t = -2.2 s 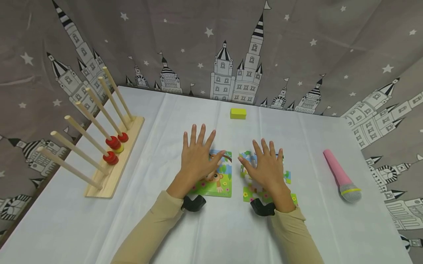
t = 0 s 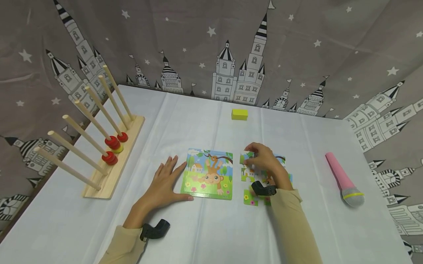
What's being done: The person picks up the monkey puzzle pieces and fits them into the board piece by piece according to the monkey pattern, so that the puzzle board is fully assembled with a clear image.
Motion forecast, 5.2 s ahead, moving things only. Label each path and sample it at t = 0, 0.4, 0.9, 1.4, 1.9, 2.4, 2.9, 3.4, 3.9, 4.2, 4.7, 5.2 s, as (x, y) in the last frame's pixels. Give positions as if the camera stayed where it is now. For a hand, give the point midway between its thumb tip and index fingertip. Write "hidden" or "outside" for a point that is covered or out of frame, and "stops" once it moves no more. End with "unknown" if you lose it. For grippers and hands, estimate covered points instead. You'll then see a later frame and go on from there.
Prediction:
blue and green leafy corner puzzle piece: (246, 158) (246, 159) (229, 156) (206, 156) (198, 156) stops
right hand: (236, 156) (235, 154) (218, 151) (196, 152) (189, 153) (188, 156) (187, 156) (187, 170) (185, 171) (185, 170) (208, 158) (248, 151)

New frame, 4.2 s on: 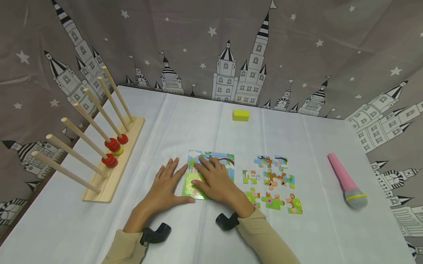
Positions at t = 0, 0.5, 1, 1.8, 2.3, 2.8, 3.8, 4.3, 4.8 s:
blue puzzle piece with monkey body: (264, 161) (264, 161) (264, 161) (263, 161) (263, 160) (263, 160) (261, 160) (235, 158) (213, 158)
right hand: (186, 172) (209, 160) (249, 152) (257, 155) (255, 157) (253, 157) (250, 160) (225, 158) (201, 157)

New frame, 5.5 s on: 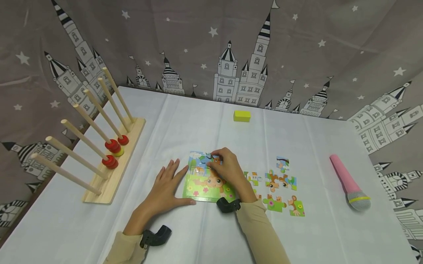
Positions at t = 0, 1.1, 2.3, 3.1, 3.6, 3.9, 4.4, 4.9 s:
right hand: (201, 159) (201, 160) (193, 170) (255, 153) (281, 156) (281, 158) (277, 163) (278, 163)

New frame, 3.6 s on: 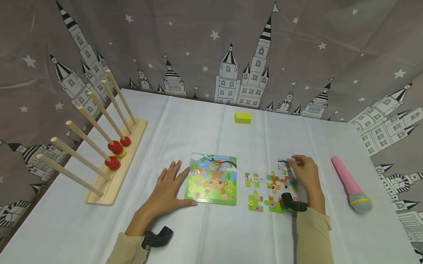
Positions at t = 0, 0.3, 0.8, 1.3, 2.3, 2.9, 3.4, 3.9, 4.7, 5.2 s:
blue corner puzzle piece with branch: (284, 164) (284, 164) (284, 164) (286, 165) (285, 163) (278, 159) (256, 161) (247, 163) (233, 166) (233, 166)
right hand: (282, 158) (282, 159) (278, 164) (279, 164) (274, 161) (265, 158) (244, 160) unknown

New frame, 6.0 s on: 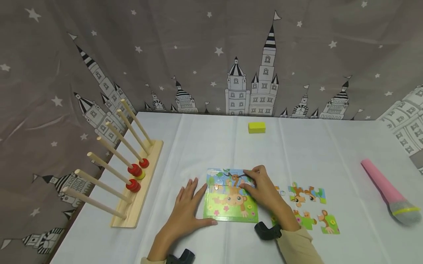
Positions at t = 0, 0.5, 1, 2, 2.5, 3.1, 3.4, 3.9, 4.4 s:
right hand: (234, 177) (234, 177) (235, 176) (248, 176) (269, 177) (268, 189) stops

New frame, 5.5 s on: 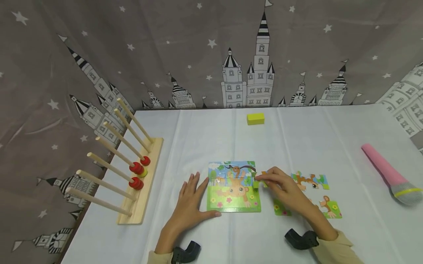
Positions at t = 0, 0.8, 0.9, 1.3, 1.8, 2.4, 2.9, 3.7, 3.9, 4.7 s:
green puzzle piece with house: (260, 180) (231, 180) (227, 180) (220, 180) (219, 182) stops
right hand: (254, 180) (224, 181) (220, 181) (212, 178) (210, 180) (209, 181) (209, 182) (210, 181) (213, 180) (259, 172)

